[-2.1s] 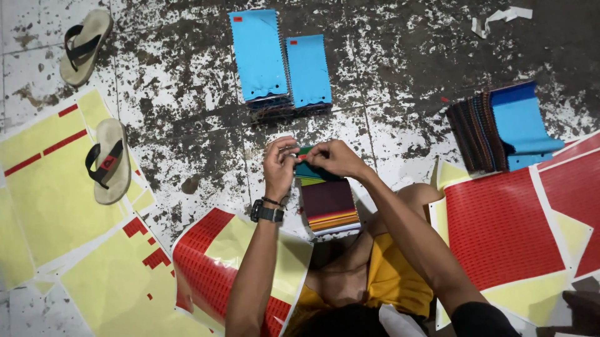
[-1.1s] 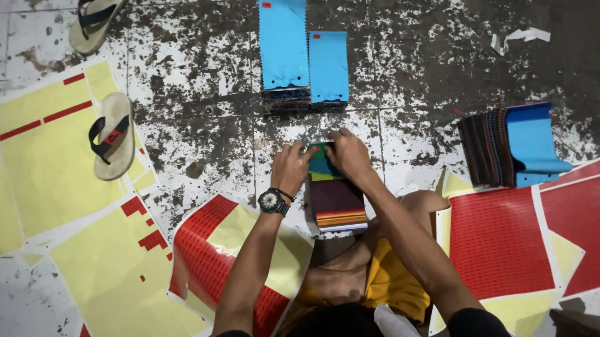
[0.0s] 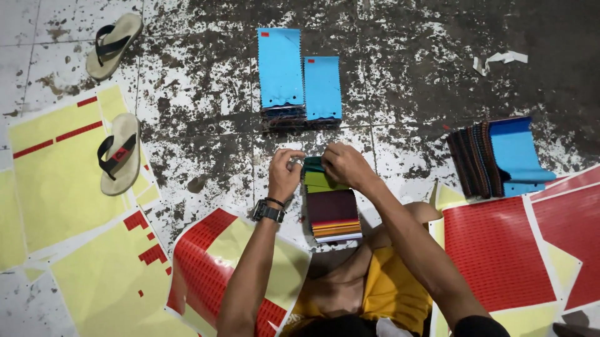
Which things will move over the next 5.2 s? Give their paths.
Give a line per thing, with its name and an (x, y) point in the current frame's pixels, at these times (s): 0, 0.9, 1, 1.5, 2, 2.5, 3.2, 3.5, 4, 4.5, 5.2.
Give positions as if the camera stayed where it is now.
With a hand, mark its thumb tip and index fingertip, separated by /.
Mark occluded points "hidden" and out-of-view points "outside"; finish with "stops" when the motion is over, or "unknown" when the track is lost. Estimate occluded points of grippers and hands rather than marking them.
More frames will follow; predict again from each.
curled red and yellow sticker sheet: (234, 274) (234, 274) (234, 274) (234, 274) (236, 277) (230, 283) (225, 285) (227, 284) (232, 274) (217, 277) (217, 277)
left hand: (297, 166)/(305, 157) (311, 184)/(313, 175) (315, 183)/(315, 177) (254, 220)/(258, 211) (228, 286)/(219, 268) (231, 296)/(217, 278) (239, 289)/(221, 269) (234, 289)/(219, 269) (244, 280)/(246, 274) (240, 273)/(242, 268) (232, 276)/(219, 260)
right hand: (326, 166)/(328, 163) (332, 190)/(329, 189) (329, 189)/(329, 191) (292, 232)/(286, 220) (238, 286)/(245, 261) (231, 268)/(237, 242) (239, 260)/(237, 248) (247, 274)/(253, 256) (253, 271)/(256, 259) (256, 276)/(248, 263) (247, 278)/(238, 268)

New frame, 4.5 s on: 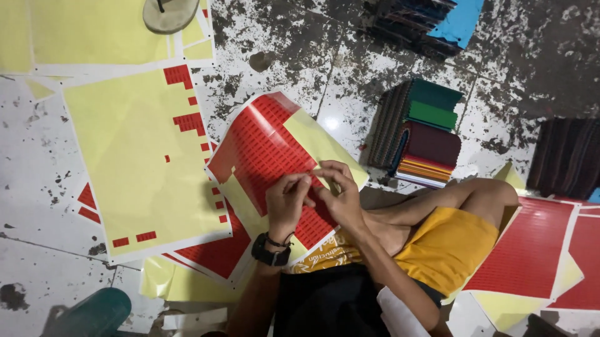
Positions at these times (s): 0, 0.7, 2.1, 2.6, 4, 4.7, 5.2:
left hand: (307, 179)/(306, 175) (302, 179)/(286, 157) (281, 181)/(272, 163) (282, 180)/(275, 161) (281, 176)/(263, 159) (289, 179)/(261, 159) (270, 166)/(244, 153)
right hand: (317, 188)/(315, 173) (311, 186)/(307, 173) (296, 173)/(303, 165) (299, 172)/(307, 162) (288, 174)/(299, 161) (296, 171)/(299, 169) (285, 168)/(295, 157)

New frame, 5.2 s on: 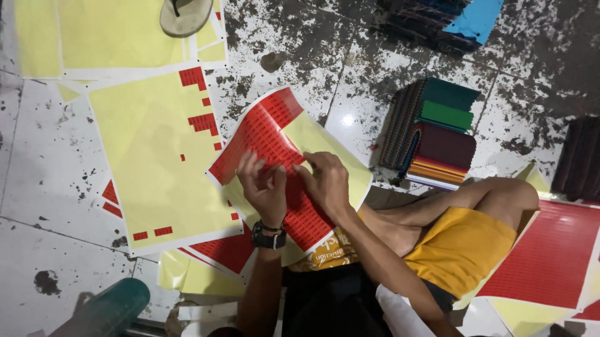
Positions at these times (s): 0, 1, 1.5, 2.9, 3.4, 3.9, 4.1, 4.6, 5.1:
small red sticker: hidden (275, 193) hidden hidden hidden hidden hidden (417, 120) (415, 119)
left hand: (280, 166)/(254, 153) (256, 172)/(238, 158) (264, 161)/(243, 149) (405, 102)/(418, 94) (412, 95)/(428, 91) (408, 94)/(423, 81) (403, 97)/(417, 83) (426, 101)/(451, 86) (424, 99)/(445, 85)
right hand: (295, 168)/(305, 157) (292, 160)/(301, 153) (292, 201)/(292, 193) (440, 92)/(436, 91) (436, 98)/(445, 85) (450, 86)/(452, 93) (445, 87)/(451, 92) (444, 107)/(441, 102) (440, 104)/(439, 101)

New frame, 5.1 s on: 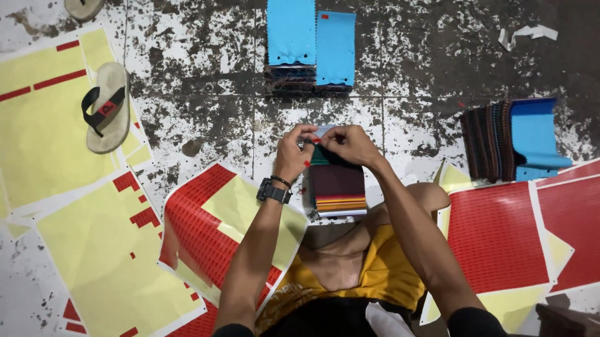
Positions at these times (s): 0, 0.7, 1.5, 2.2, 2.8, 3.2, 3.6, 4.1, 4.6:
left hand: (308, 146)/(318, 131) (304, 143)/(316, 133) (296, 142)/(302, 132) (312, 141)/(320, 126) (301, 146)/(312, 138) (306, 145)/(315, 139) (298, 145)/(307, 132) (310, 145)/(314, 120) (308, 144)/(316, 125)
right hand: (323, 145)/(322, 143) (323, 137)/(322, 137) (328, 131)/(332, 135) (325, 146)/(325, 144) (324, 134)/(324, 137) (331, 138)/(329, 126) (328, 135)/(333, 137) (326, 145)/(323, 142) (324, 141)/(323, 141)

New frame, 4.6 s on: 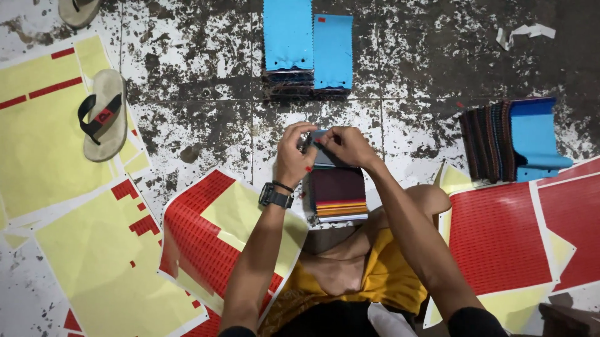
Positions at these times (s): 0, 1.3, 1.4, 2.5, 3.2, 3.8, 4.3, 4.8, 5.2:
small red sticker: (308, 169) (301, 157) (306, 156) hidden (306, 158) (321, 143) (319, 140) (317, 137) hidden
left hand: (308, 148)/(315, 128) (311, 129)/(315, 125) (314, 128)/(318, 126) (308, 148)/(311, 147) (306, 131)/(310, 130) (292, 133)/(296, 125) (305, 147)/(316, 142) (303, 150)/(311, 140) (313, 142)/(322, 138)
right hand: (324, 144)/(322, 144) (322, 153)/(318, 149) (320, 152)/(317, 149) (323, 147)/(325, 142) (327, 158)/(322, 154) (326, 144)/(324, 145) (321, 142)/(322, 143) (333, 136)/(336, 139) (341, 164)/(342, 156)

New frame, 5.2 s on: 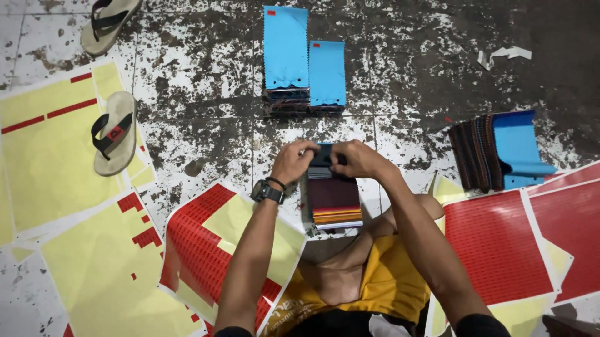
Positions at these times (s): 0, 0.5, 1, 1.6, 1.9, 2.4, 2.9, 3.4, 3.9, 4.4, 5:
curled red and yellow sticker sheet: (232, 256) (232, 256) (232, 256) (232, 256) (232, 256) (227, 261) (220, 264) (207, 270) (209, 268) stops
left hand: (309, 153)/(318, 149) (312, 165)/(319, 160) (314, 173)/(316, 163) (315, 166)/(315, 156) (253, 230)/(248, 224) (203, 258)/(198, 253) (203, 251)/(203, 246) (201, 254)/(179, 242) (200, 255)/(174, 240) (196, 254)/(167, 247) (195, 254)/(164, 248)
right hand: (336, 173)/(337, 166) (334, 178)/(333, 169) (335, 176)/(334, 170) (328, 176)/(334, 170) (290, 212)/(279, 202) (214, 250)/(223, 240) (214, 249)/(218, 236) (216, 254)/(206, 245) (207, 249)/(203, 244) (202, 245)/(210, 236) (200, 243)/(202, 230)

